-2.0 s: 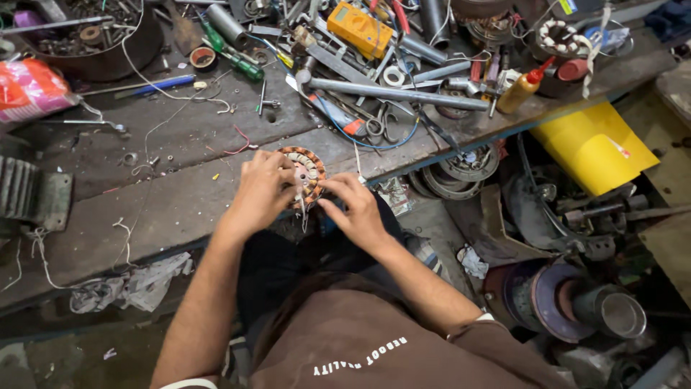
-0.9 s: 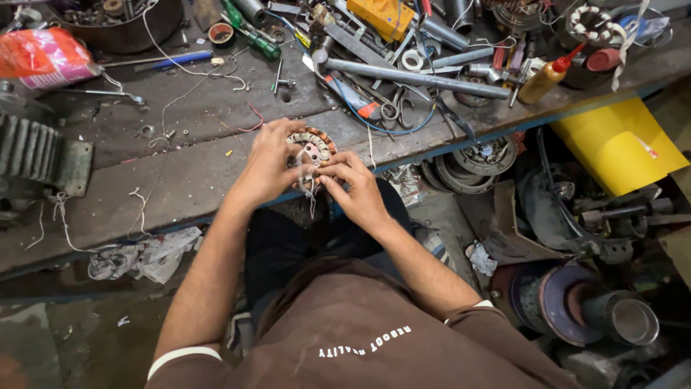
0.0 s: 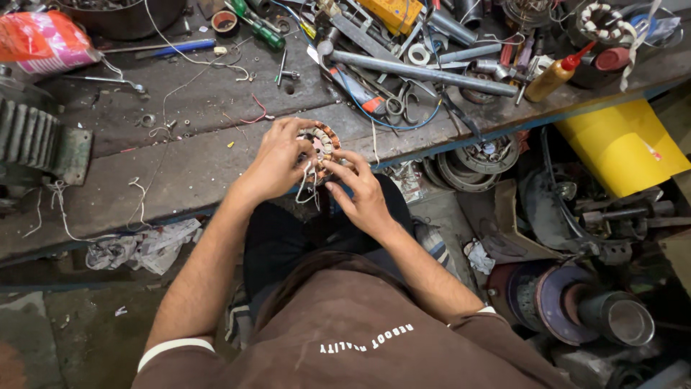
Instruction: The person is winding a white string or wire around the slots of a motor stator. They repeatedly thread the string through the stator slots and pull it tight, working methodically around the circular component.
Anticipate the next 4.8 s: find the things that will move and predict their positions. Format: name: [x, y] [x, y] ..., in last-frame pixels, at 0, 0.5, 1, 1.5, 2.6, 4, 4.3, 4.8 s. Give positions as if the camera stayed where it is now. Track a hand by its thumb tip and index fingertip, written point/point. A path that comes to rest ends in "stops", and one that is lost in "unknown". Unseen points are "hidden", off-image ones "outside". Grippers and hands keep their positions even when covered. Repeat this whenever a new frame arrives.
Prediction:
white lacing string: [303, 189] [294, 187] [296, 191] [294, 189] [318, 210] [334, 207] [335, 202] [336, 211]
left hand: [315, 164]/[311, 159] [308, 167]/[306, 161] [316, 168]/[314, 160] [313, 164]/[307, 157] [336, 185]/[339, 145] [318, 153]/[320, 145] [318, 155]/[317, 149] [327, 146]/[328, 138]
right hand: [329, 187]/[324, 165] [331, 188]/[326, 171] [333, 190]/[326, 171] [334, 183]/[332, 165] [320, 188]/[318, 176] [331, 158]/[323, 148] [329, 160]/[324, 151] [344, 146]/[340, 139]

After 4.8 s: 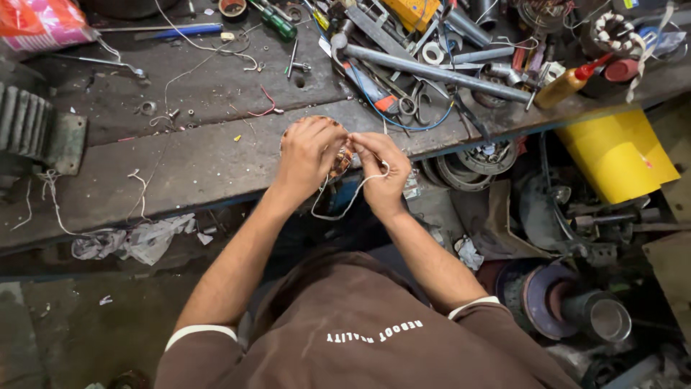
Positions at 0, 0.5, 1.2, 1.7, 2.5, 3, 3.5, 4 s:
white lacing string: [345, 210] [336, 194] [352, 217] [355, 226] [353, 213] [354, 177] [344, 178] [343, 176]
left hand: [340, 142]/[341, 134] [338, 140]/[344, 129] [329, 167]/[323, 176] outside/[262, 380] [339, 178]/[319, 147] [334, 180]/[321, 152] [334, 182]/[320, 152] [330, 179]/[328, 163]
right hand: [358, 144]/[355, 137] [352, 148]/[349, 139] [341, 154]/[339, 148] [372, 153]/[374, 150] [351, 139]/[352, 127] [342, 127]/[342, 124] stops

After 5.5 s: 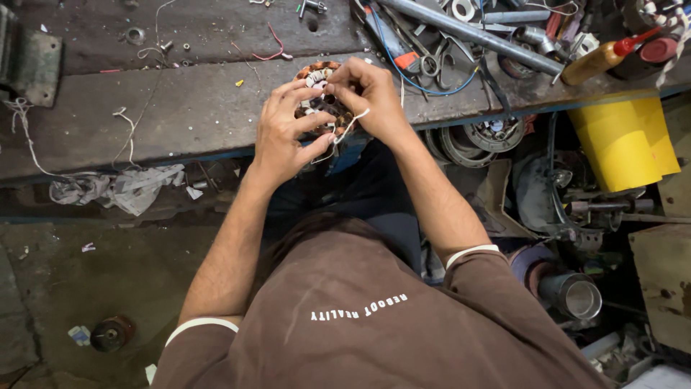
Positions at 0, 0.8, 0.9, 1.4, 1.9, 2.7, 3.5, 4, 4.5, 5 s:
white lacing string: [345, 132] [343, 127] [342, 129] [335, 127] [334, 143] [321, 147] [338, 124] [328, 137] [317, 124] [355, 136]
left hand: [330, 138]/[331, 120] [329, 135]/[328, 119] [330, 136]/[329, 118] [331, 137]/[328, 120] [338, 101]/[331, 94] [339, 105]/[335, 98] [333, 102]/[327, 103] [340, 106]/[334, 102] [351, 63]/[337, 50] unknown
right hand: [332, 88]/[338, 86] [336, 85]/[337, 82] [334, 86]/[337, 84] [330, 97]/[330, 92] [341, 93]/[339, 83] [342, 102]/[339, 88] [358, 96]/[353, 86] [350, 134]/[351, 125] [349, 129]/[353, 122] [427, 147]/[422, 153]

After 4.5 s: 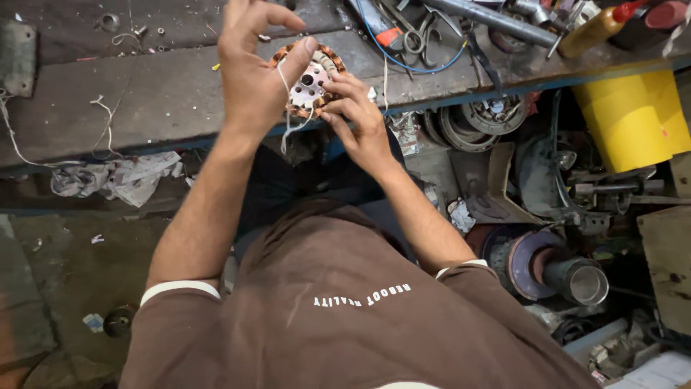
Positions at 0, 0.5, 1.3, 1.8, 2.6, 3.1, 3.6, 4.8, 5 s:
white lacing string: [288, 113] [335, 124] [370, 153] [342, 138] [338, 128] [354, 150] [370, 167] [358, 165] [349, 156]
right hand: [326, 117]/[329, 110] [410, 132]/[406, 140] [415, 160]/[426, 149] [349, 160]/[343, 173] [386, 131]/[376, 159] [370, 188]/[364, 198] [411, 181]/[414, 188] [371, 159]/[369, 152] [377, 152]/[377, 143]

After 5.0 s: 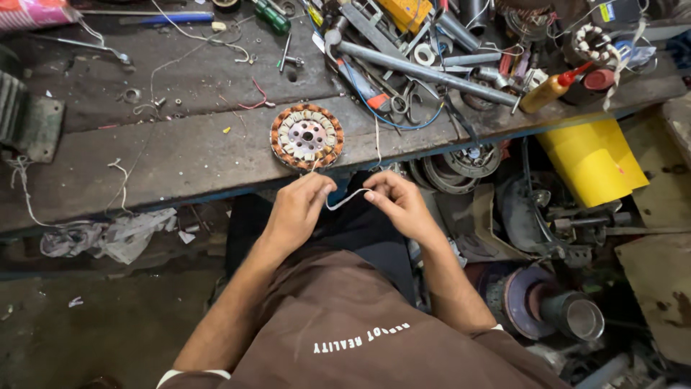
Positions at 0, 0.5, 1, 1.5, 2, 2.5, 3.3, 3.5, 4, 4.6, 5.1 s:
white lacing string: [343, 201] [344, 215] [296, 171] [283, 163] [273, 164] [271, 163] [275, 163] [276, 165] [279, 164] [279, 168] [270, 153]
left hand: [329, 185]/[330, 184] [349, 207]/[347, 201] [290, 164]/[287, 166] [267, 139]/[261, 138] [266, 138]/[262, 137] [271, 140]/[264, 139] [273, 141]/[265, 139] [274, 142]/[267, 140] [276, 144]/[268, 142] stops
right hand: [367, 196]/[367, 188] [355, 202]/[358, 195] [367, 176]/[362, 171] [322, 120]/[318, 116] [317, 134]/[306, 125] [305, 137]/[302, 130] [309, 131]/[312, 132] [312, 132]/[313, 132] [317, 123]/[314, 122] [312, 123]/[310, 123] [304, 135]/[305, 132]

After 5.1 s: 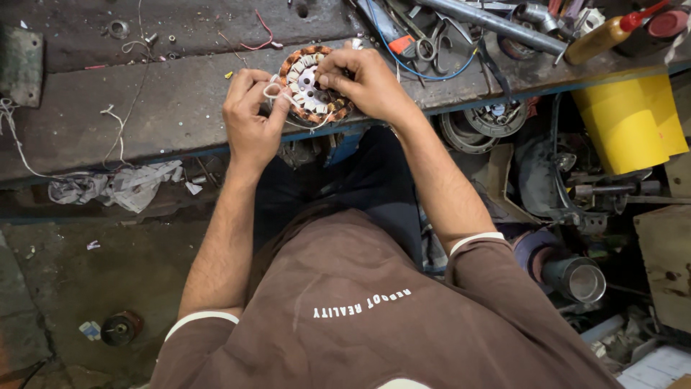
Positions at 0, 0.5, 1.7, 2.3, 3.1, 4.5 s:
round motor stator with copper windings: [316, 85] [314, 86] [331, 89] [331, 89] [322, 88] [319, 88]
white lacing string: [281, 102] [281, 108] [334, 120] [379, 165] [337, 120] [345, 143]
left hand: [287, 91]/[280, 91] [286, 89]/[280, 90] [296, 125]/[258, 64] [315, 105]/[300, 70] [335, 124]/[323, 117] [337, 134]/[329, 115]
right hand: [321, 81]/[322, 77] [324, 99]/[326, 95] [417, 163]/[417, 163] [431, 216]/[433, 215] [352, 165]/[355, 154] [376, 161]/[376, 189]

